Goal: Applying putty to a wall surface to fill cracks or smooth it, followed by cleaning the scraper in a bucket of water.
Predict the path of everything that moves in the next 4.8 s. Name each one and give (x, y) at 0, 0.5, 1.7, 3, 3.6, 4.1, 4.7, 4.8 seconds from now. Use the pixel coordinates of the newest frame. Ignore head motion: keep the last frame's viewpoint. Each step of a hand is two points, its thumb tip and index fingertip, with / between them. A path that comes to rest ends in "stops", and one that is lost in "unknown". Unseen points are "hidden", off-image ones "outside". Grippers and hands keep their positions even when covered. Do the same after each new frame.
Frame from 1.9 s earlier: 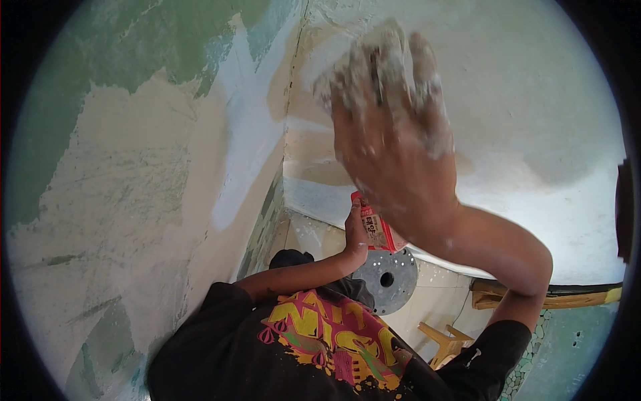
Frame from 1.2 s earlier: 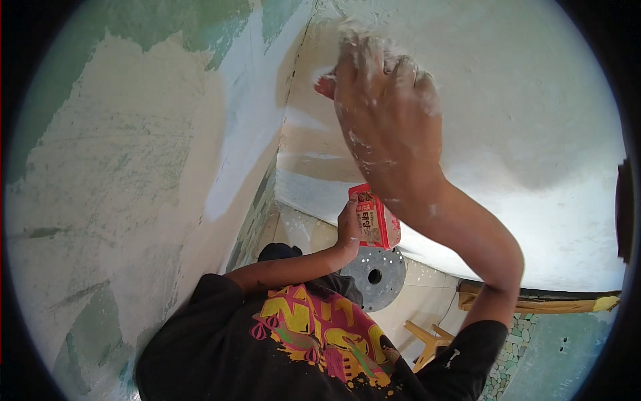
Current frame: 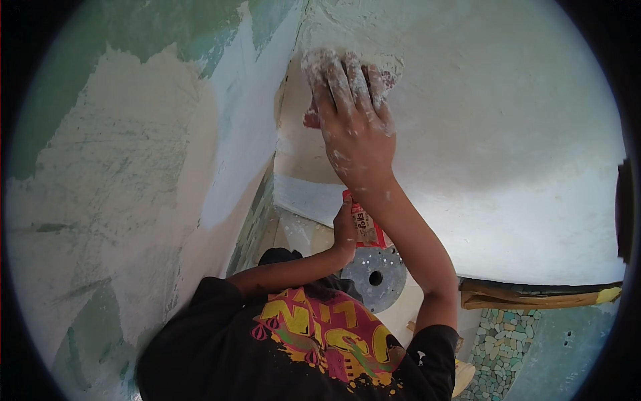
dark red putty scraper: (346, 85) (342, 93) (352, 105) (354, 96) (329, 83) (338, 97) (338, 99) (344, 87)
red plastic putty container: (367, 223) (370, 215) (367, 219) (364, 245) (369, 237) (369, 218) stops
right hand: (317, 115)/(319, 80) (345, 130)/(328, 96) (345, 138)/(338, 106) (351, 119)/(339, 77) (327, 115)/(314, 78) (353, 142)/(324, 113) (350, 134)/(330, 110) (351, 125)/(333, 103)

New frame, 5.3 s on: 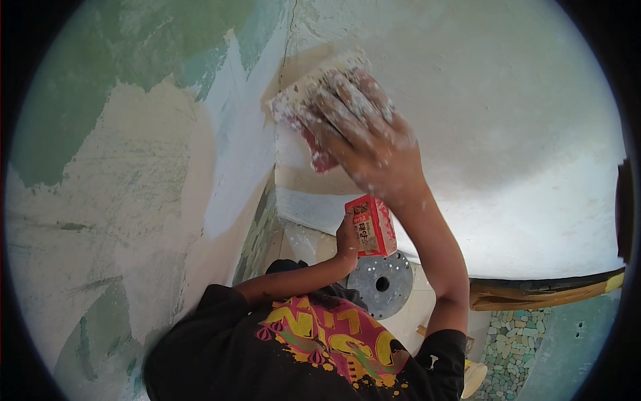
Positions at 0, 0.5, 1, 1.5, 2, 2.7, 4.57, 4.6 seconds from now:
dark red putty scraper: (325, 105) (313, 148) (471, 57) (322, 135) (337, 99) (413, 48) (325, 123) (318, 117)
red plastic putty container: (371, 226) (370, 228) (367, 223) (369, 236) (370, 250) (373, 232) (369, 251) (368, 250)
right hand: (328, 140)/(317, 118) (336, 171)/(315, 146) (451, 95)/(469, 81) (333, 147)/(315, 120) (357, 130)/(346, 84) (396, 87)/(397, 59) (338, 148)/(335, 118) (334, 145)/(330, 112)

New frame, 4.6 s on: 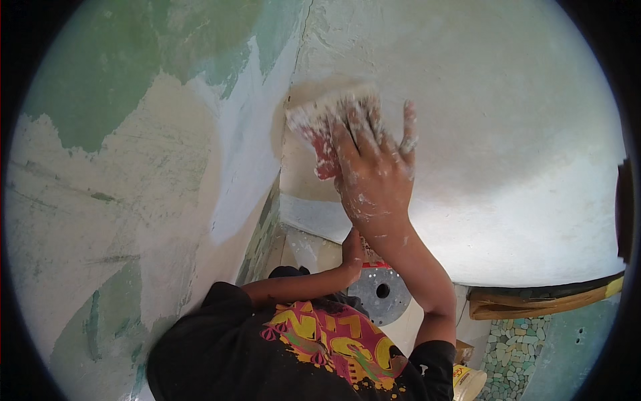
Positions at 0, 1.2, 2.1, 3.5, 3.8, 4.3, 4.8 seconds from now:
dark red putty scraper: (333, 123) (355, 105) (355, 145) (321, 99) (333, 86) (337, 108) (379, 182)
red plastic putty container: (373, 256) (380, 250) (371, 231) (366, 228) (365, 228) (360, 238) (373, 235)
left hand: (356, 222)/(368, 223) (360, 228)/(375, 232) (358, 222)/(365, 218) (344, 213)/(356, 213) (344, 212)/(357, 214) (343, 214)/(354, 214) (363, 229)/(376, 231)
right hand: (346, 150)/(344, 119) (370, 128)/(368, 96) (344, 165)/(351, 134) (342, 140)/(324, 122) (342, 134)/(332, 110) (333, 162)/(331, 133) (359, 213)/(359, 197)

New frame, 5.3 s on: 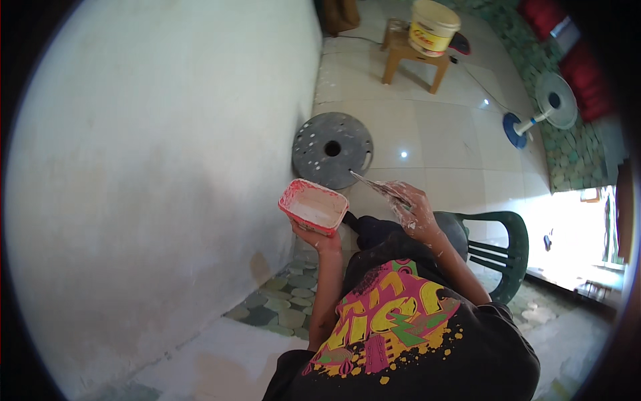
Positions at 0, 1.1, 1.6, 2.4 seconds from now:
dark red putty scraper: (389, 193) (455, 97) (456, 58) (442, 31)
red plastic putty container: (314, 207) (414, 105) (426, 63) (433, 26)
left hand: (291, 219)/(296, 199) (388, 85)/(404, 94) (414, 48)/(420, 59) (428, 19)/(428, 24)
right hand: (391, 202)/(382, 187) (462, 102)/(454, 99) (461, 59)/(455, 59) (442, 30)/(440, 32)

